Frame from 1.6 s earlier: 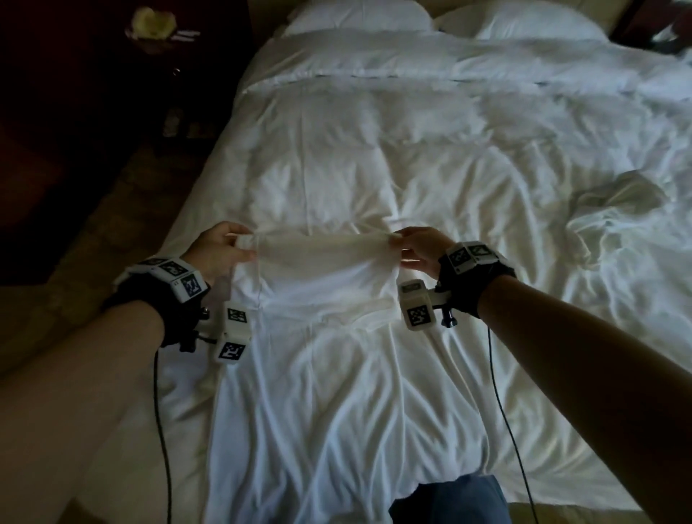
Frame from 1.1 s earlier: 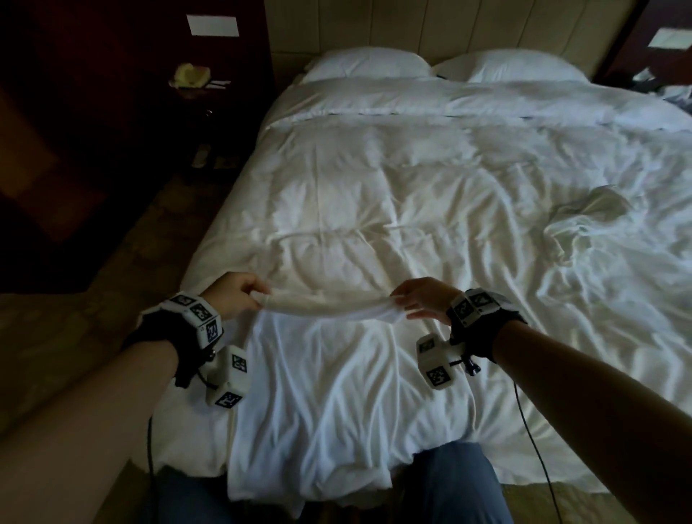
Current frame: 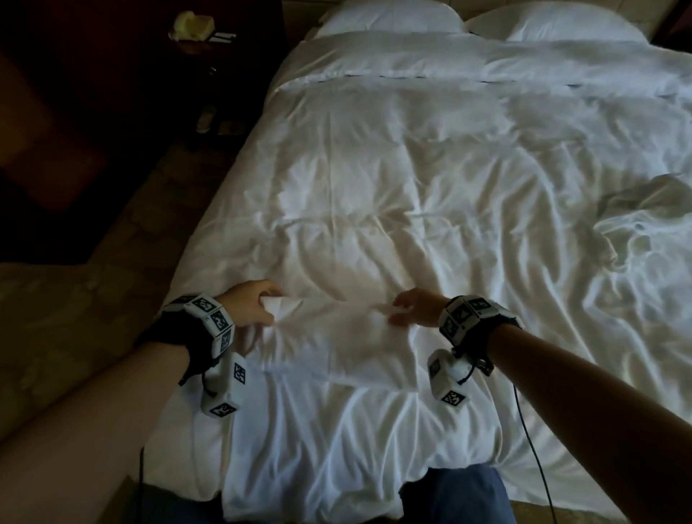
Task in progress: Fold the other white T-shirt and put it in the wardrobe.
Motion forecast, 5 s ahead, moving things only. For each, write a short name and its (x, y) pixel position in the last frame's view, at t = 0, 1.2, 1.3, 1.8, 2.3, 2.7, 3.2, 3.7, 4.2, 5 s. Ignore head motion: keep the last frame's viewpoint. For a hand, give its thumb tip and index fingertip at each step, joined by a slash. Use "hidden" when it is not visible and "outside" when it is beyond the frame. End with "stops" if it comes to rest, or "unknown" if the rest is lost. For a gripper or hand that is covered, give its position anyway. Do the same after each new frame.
plain white T-shirt: (327, 394) (339, 380) (339, 378) (338, 386) (335, 390) (338, 391) (343, 381) (340, 368) (340, 331) (343, 362)
left hand: (269, 322)/(281, 296) (265, 309)/(276, 297) (265, 331)/(275, 318) (262, 384)/(246, 392) (244, 401)/(245, 409) (250, 446)/(245, 444) (258, 360)/(240, 374) (270, 301)/(266, 315) (285, 272)/(280, 268) (253, 366)/(265, 347)
right hand: (389, 318)/(393, 310) (420, 311)/(412, 300) (414, 336)/(408, 320) (421, 416)/(405, 398) (437, 395)/(435, 385) (441, 448)/(441, 453) (440, 352)/(439, 349) (402, 297)/(411, 312) (396, 266)/(398, 270) (444, 356)/(426, 355)

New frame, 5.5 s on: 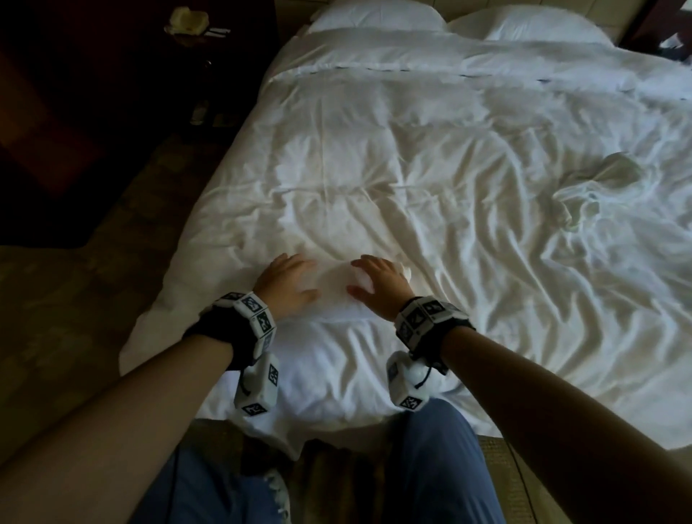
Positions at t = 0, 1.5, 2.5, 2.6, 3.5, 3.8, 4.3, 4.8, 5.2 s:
plain white T-shirt: (335, 292) (219, 127) hidden hidden hidden hidden hidden hidden hidden
left hand: (327, 292)/(313, 262) (185, 107)/(181, 95) unknown
right hand: (346, 285)/(350, 259) (250, 142)/(263, 149) unknown

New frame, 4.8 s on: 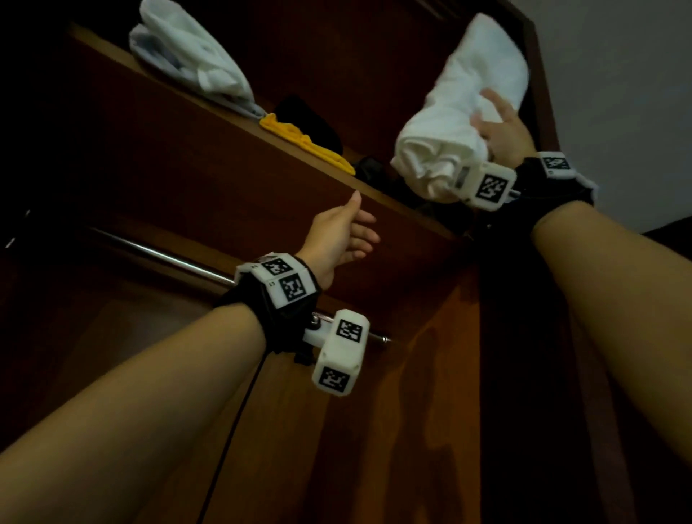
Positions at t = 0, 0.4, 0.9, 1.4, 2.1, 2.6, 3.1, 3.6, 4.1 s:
plain white T-shirt: (460, 113) (453, 121) (430, 158) (438, 172) (416, 179) (448, 204) (442, 203) (465, 206) hidden
left hand: (358, 190)/(374, 217) (359, 181)/(372, 216) (358, 177)/(374, 212) (355, 178)/(374, 210) (356, 177)/(375, 211) (357, 179)/(375, 207) (374, 249)/(383, 259) (495, 278)/(507, 293) unknown
right hand: (472, 123)/(481, 96) (470, 132)/(479, 108) (443, 169)/(444, 154) (457, 177)/(459, 169) (419, 190)/(415, 177) (465, 220)/(453, 207) (451, 231)/(466, 174) (553, 280)/(559, 238) unknown

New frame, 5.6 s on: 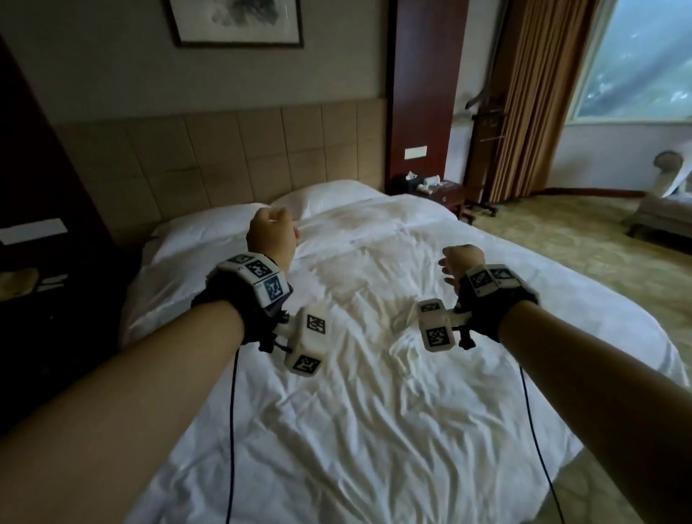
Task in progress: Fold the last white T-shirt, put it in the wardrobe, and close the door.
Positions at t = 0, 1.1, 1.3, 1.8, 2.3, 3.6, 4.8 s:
white T-shirt with black chest logo: (413, 337) (406, 348) (406, 356) (388, 386) (322, 506) outside outside
left hand: (283, 210)/(287, 217) (319, 411)/(318, 409) (319, 417)/(321, 415) (299, 403)/(300, 403) (312, 429)/(294, 396) (241, 442)/(191, 374) outside
right hand: (443, 252)/(442, 254) (391, 386)/(392, 381) (396, 394)/(400, 393) (355, 395)/(359, 387) (290, 372)/(295, 381) (261, 325)/(249, 333) (483, 294)/(452, 277)

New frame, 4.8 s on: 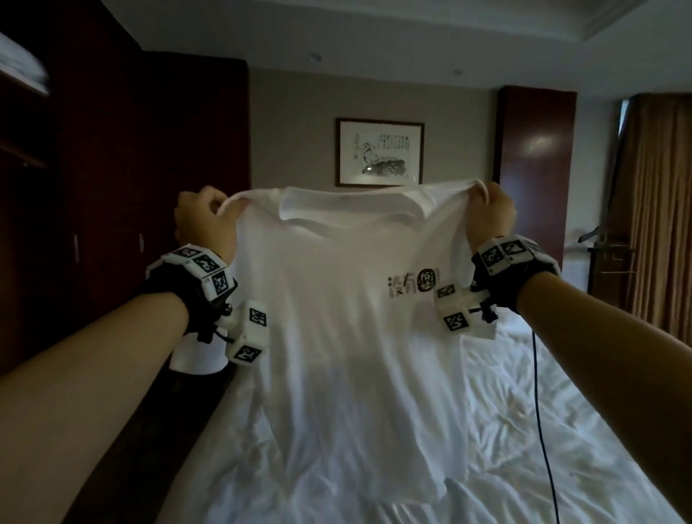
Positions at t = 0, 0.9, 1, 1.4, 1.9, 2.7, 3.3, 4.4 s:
white T-shirt with black chest logo: (355, 340) (361, 429) (358, 445) (360, 475) (361, 515) (352, 523) outside outside
left hand: (244, 193)/(231, 207) (287, 306)/(273, 321) (291, 335)/(280, 347) (295, 385)/(285, 395) (298, 428)/(291, 437) (258, 464)/(263, 467) (276, 438)/(286, 447) (252, 476)/(252, 472)
right hand: (481, 185)/(470, 191) (440, 311)/(447, 330) (433, 336)/(442, 354) (414, 378)/(420, 391) (406, 418)/(413, 432) (322, 456)/(329, 449) (322, 466)/(329, 455) (323, 468)/(329, 455)

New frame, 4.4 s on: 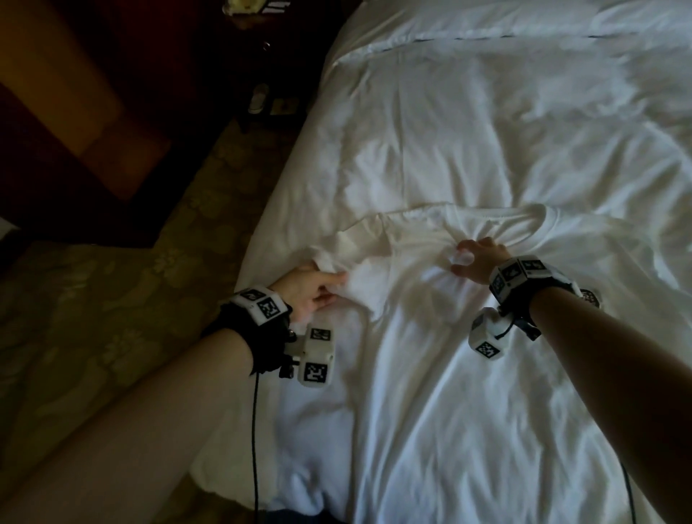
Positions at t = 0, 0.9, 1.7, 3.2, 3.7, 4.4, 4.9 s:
white T-shirt with black chest logo: (487, 367) (524, 381) (528, 372) (526, 382) (491, 384) (508, 378) (512, 378)
left hand: (346, 277)/(346, 269) (500, 259)/(458, 242) (605, 327)/(534, 272) (508, 295)/(468, 259) (417, 298)/(371, 270) (610, 306)/(585, 287) (553, 255)/(559, 276)
right hand: (448, 268)/(457, 248) (650, 272)/(655, 269) (680, 295)/(677, 308) outside (597, 320)/(607, 305) outside (612, 285)/(606, 253)

